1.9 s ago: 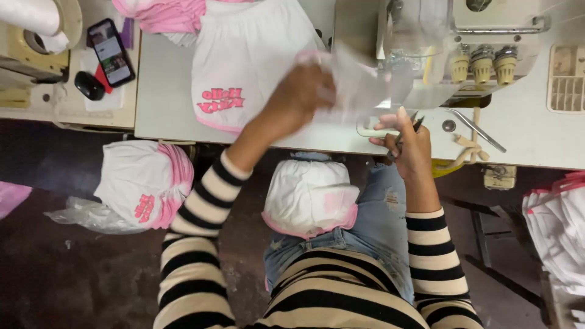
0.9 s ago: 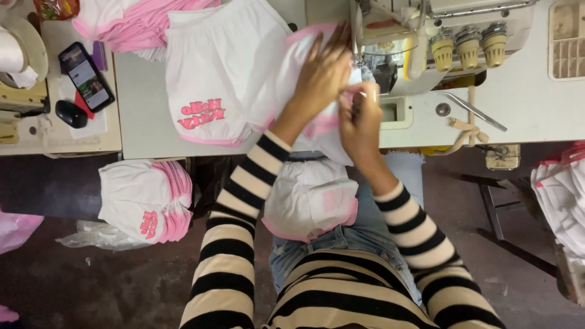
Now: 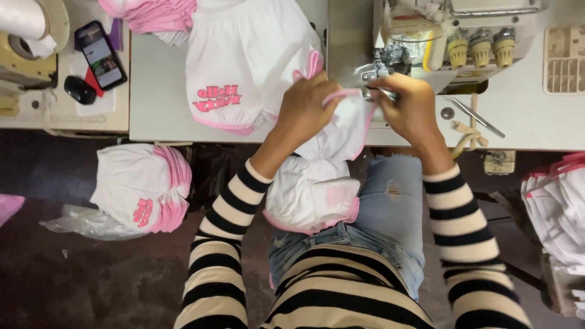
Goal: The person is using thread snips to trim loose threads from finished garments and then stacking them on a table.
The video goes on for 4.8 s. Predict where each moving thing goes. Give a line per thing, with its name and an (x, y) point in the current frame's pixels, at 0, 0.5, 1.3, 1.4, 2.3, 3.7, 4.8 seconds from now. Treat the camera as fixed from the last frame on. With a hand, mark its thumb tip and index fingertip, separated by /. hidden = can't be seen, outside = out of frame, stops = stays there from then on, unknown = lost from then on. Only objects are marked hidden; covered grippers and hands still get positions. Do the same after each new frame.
black thread snips: (382, 92) (392, 113) (342, 207) (342, 212) (338, 202) (355, 161) (432, 118)
white shorts with pink trim: (336, 119) (265, 136) (251, 56) stops
white shorts with pink trim: (313, 195) (313, 195) (307, 193) (310, 193) (309, 191) (310, 184) (347, 120)
left hand: (344, 101)/(342, 96) (170, 108)/(172, 110) (298, 234)/(299, 227) (299, 234)/(302, 227) (299, 214)/(301, 213) (297, 164)/(294, 161) (386, 99)/(386, 73)
right hand: (370, 95)/(368, 88) (346, 97)/(347, 93) (335, 221)/(328, 214) (333, 222)/(325, 216) (329, 213)/(320, 207) (340, 168)/(337, 162) (403, 111)/(408, 117)

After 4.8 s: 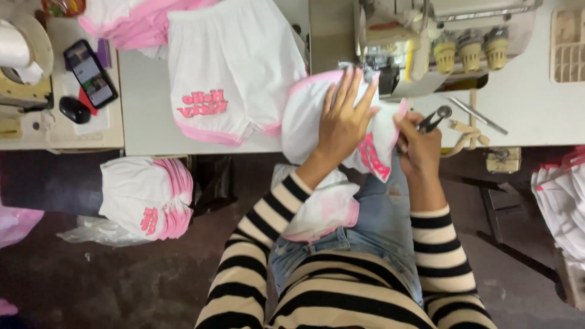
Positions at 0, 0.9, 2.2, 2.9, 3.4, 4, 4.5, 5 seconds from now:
black thread snips: (428, 122) (415, 126) (399, 127) (397, 129) (397, 127) (397, 128) (337, 101) (364, 140)
white shorts with pink trim: (340, 126) (343, 118) (320, 73) (305, 62) (334, 107) (317, 113) (302, 80) (313, 114)
left hand: (377, 107)/(376, 80) (355, 54)/(357, 57) (357, 121)/(372, 103) (322, 95)/(328, 67) (326, 126)/(326, 110) (358, 97)/(357, 70) (342, 49)/(358, 30) (332, 99)/(315, 58)
right hand: (397, 116)/(402, 123) (389, 113)/(393, 114) (371, 120)/(373, 125) (374, 109)/(385, 131) (384, 108)/(363, 120) (381, 113)/(383, 123) (335, 103)/(329, 95) (347, 139)/(346, 124)

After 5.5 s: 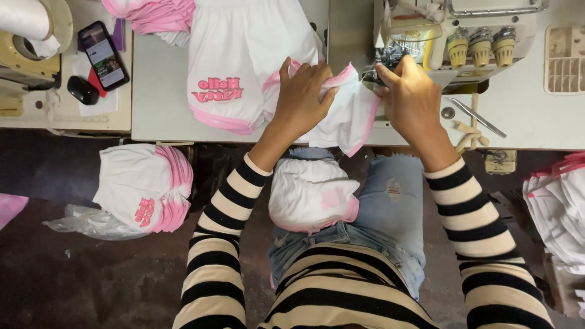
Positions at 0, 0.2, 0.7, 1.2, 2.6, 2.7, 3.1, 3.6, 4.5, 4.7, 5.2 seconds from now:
black thread snips: (377, 80) (370, 77) (402, 138) (303, 116) (338, 208) (343, 202) (335, 171) (338, 170) (431, 150) (433, 128) (437, 118)
white shorts with pink trim: (334, 110) (337, 112) (315, 187) (243, 62) hidden hidden (262, 47) stops
white shorts with pink trim: (313, 194) (313, 194) (313, 194) (313, 194) (303, 190) (303, 189) (307, 191) (309, 192) (352, 140) (360, 131) (361, 107)
left hand: (332, 88)/(327, 84) (335, 99)/(337, 89) (289, 206)/(287, 185) (161, 99)/(163, 92) (296, 229)/(296, 225) (292, 215)/(293, 213) (285, 171)/(283, 167) (295, 170)/(294, 167) (339, 110)/(337, 103) (373, 82)/(376, 70) (385, 91)/(392, 67)
right hand: (384, 83)/(379, 69) (375, 82)/(367, 78) (371, 153)/(371, 156) (286, 98)/(273, 95) (331, 227)/(325, 222) (333, 221)/(328, 215) (321, 179)/(329, 172) (328, 176)/(326, 170) (393, 139)/(402, 139) (402, 121)/(410, 118) (410, 109)/(415, 109)

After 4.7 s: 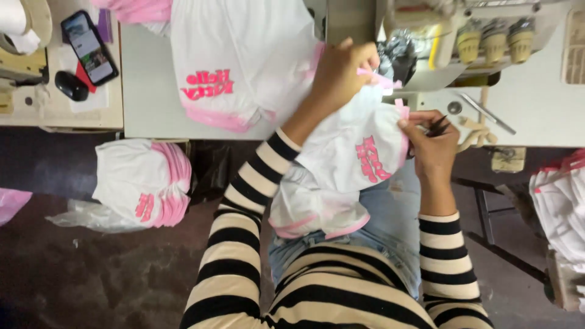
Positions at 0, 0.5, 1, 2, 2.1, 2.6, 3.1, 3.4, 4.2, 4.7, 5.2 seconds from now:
black thread snips: (435, 128) (439, 116) (425, 118) (428, 106) (425, 106) (410, 114) (405, 108) (410, 128) (387, 120) (393, 117) (405, 131)
white shorts with pink trim: (356, 133) (357, 107) (356, 102) (358, 102) (354, 105) (336, 47) (330, 38) (328, 36) (357, 102) (329, 99) (341, 100)
left hand: (370, 80)/(373, 67) (383, 89)/(391, 64) (351, 24)/outside (361, 95)/(334, 65) (325, 138)/(306, 115) (353, 106)/(375, 95) (311, 86)/(344, 53) (320, 35)/(281, 15) (365, 121)/(340, 96) (354, 73)/(369, 54) (373, 79)/(371, 51)
right hand: (401, 121)/(410, 118) (411, 106)/(416, 107) (404, 102)/(408, 102) (412, 92)/(407, 93) (408, 93)/(405, 95) (388, 101)/(386, 110) (385, 88)/(397, 116) (394, 120)/(392, 118) (366, 113)/(370, 125) (371, 107)/(371, 112) (392, 114)/(391, 117)

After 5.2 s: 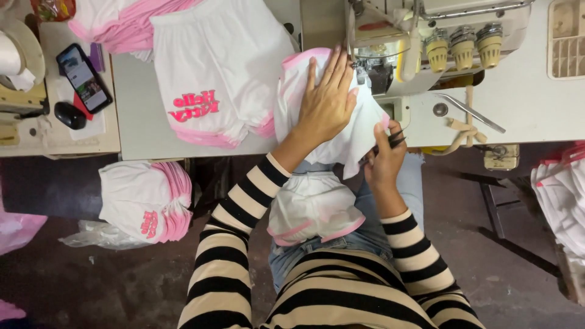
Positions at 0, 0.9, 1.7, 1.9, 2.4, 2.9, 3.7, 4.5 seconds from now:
black thread snips: (392, 141) (363, 112) (383, 168) (390, 147) (280, 132) (354, 219) (324, 192) (324, 188)
white shorts with pink trim: (329, 111) (313, 129) (308, 198) (253, 219) (164, 141) (223, 75) stops
white shorts with pink trim: (314, 208) (314, 208) (314, 208) (314, 208) (314, 208) (303, 205) (297, 200) (301, 198)
left hand: (357, 91)/(353, 64) (313, 86)/(302, 60) (307, 194)/(312, 186) (232, 183)/(241, 162) (149, 136)/(154, 129) (281, 233)/(288, 226) (290, 194)/(290, 187) (294, 197)/(290, 194)
right hand: (378, 125)/(377, 127) (361, 110)/(354, 99) (360, 186)/(356, 164) (351, 147)/(345, 139) (259, 123)/(248, 120) (351, 225)/(342, 218) (312, 196)/(312, 191) (315, 194)/(314, 189)

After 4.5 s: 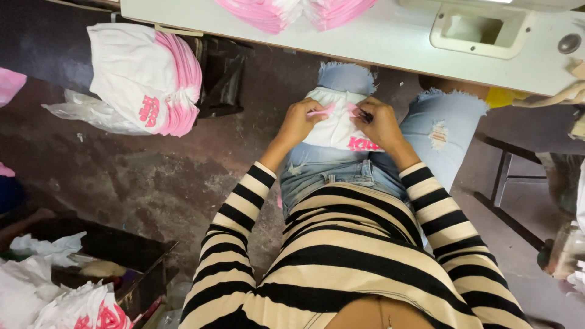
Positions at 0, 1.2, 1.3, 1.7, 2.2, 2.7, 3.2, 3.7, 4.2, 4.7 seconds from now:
black thread snips: (365, 115) (518, 70) (526, 68) (524, 68) (538, 49) (535, 42) (508, 54) (508, 30) (511, 65) (519, 39)
white shorts with pink trim: (338, 121) (436, 30) (440, 29) (458, 19) (462, 14) (456, 5) outside outside outside (422, 4)
left hand: (328, 118)/(325, 113) outside (500, 17)/outside outside outside outside outside outside outside (341, 72)/(355, 82)
right hand: (352, 120)/(353, 114) (490, 49)/(492, 43) (501, 45)/(503, 45) (503, 38)/(504, 45) (515, 19)/(519, 28) (526, 8)/(509, 13) (500, 22)/(494, 23) outside/(483, 18) (495, 37)/(496, 45) (508, 8)/(503, 51)

